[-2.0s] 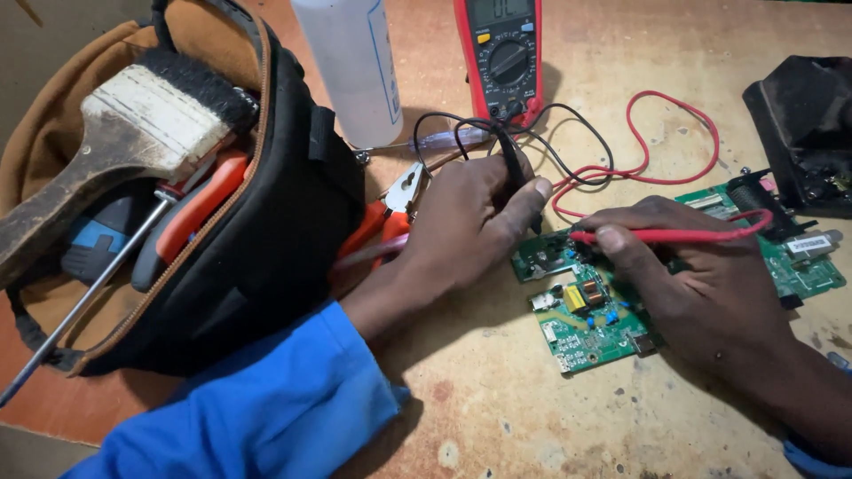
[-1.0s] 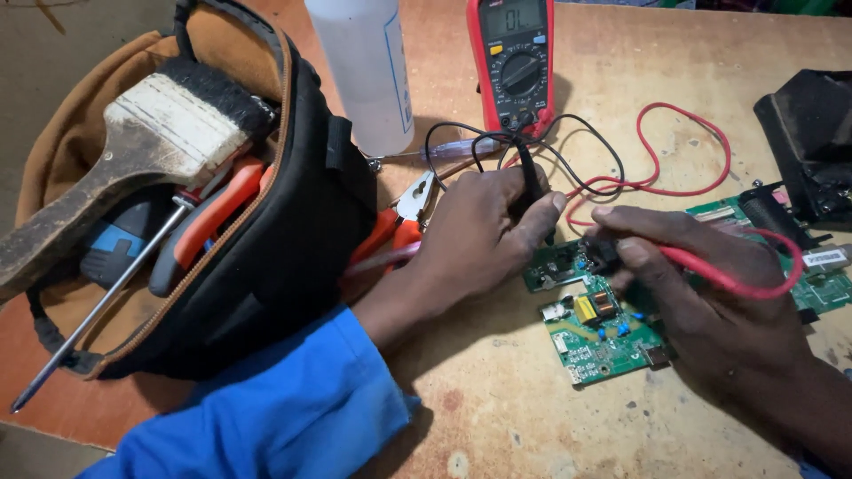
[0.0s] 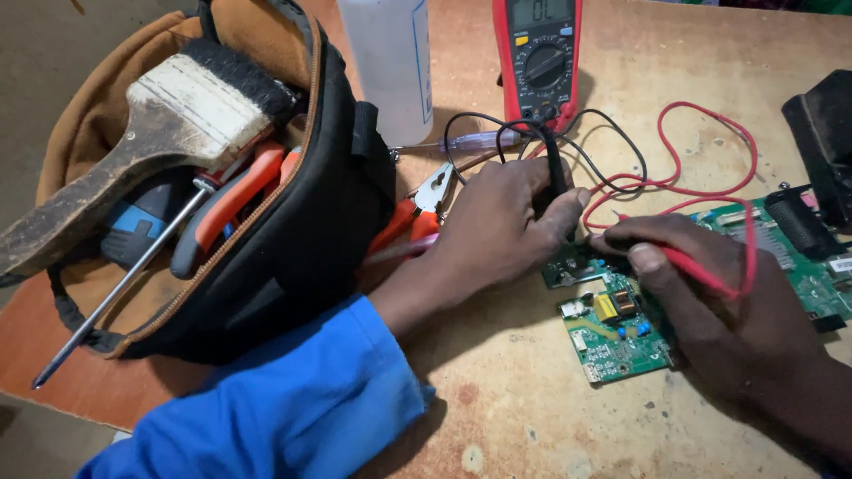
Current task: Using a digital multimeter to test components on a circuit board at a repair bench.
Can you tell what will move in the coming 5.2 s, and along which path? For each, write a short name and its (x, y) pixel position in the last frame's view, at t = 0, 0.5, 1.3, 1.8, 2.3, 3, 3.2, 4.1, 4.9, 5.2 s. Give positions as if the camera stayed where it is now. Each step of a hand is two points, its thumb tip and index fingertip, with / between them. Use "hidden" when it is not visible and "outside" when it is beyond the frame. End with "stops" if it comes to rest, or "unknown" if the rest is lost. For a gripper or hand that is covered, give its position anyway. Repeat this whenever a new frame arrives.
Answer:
black multimeter probe: (558, 178) (555, 178) (556, 177) (560, 187) (566, 194) (549, 185) stops
left hand: (582, 193)/(537, 213) (579, 186)/(540, 211) (585, 190)/(543, 217) (590, 202)/(563, 223) (597, 226)/(545, 226) (590, 221)/(576, 235) (588, 225)/(575, 237) stops
right hand: (641, 252)/(608, 233) (645, 244)/(625, 248) (641, 248)/(623, 255) (624, 260)/(613, 246) (639, 253)/(618, 246) (639, 252)/(610, 247) (634, 252)/(610, 247) (633, 254)/(606, 245) (631, 252)/(605, 243) (629, 251)/(603, 238)

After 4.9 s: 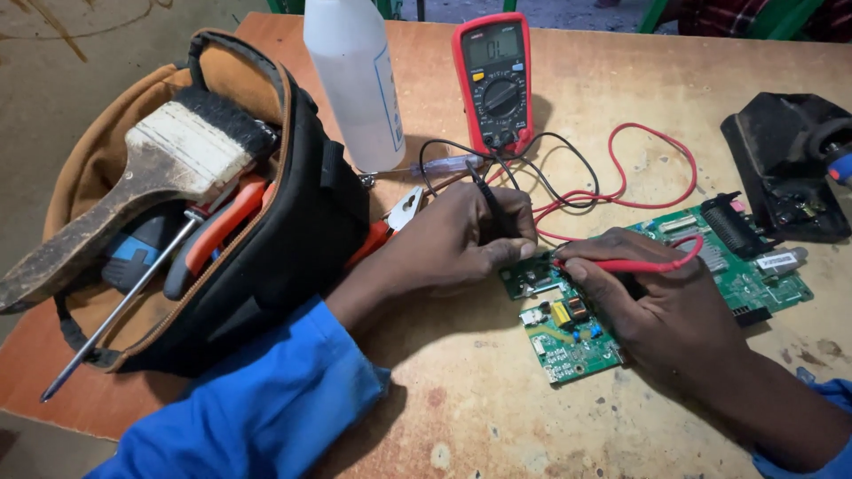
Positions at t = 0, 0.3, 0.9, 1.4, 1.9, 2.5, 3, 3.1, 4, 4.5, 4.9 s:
right hand: (575, 264)/(555, 256) (572, 263)/(553, 251) (580, 257)/(561, 256) (596, 248)/(576, 272) (589, 251)/(571, 261) (581, 258)/(565, 260) (591, 249)/(566, 254) (591, 252)/(567, 252) (578, 258)/(560, 254) stops

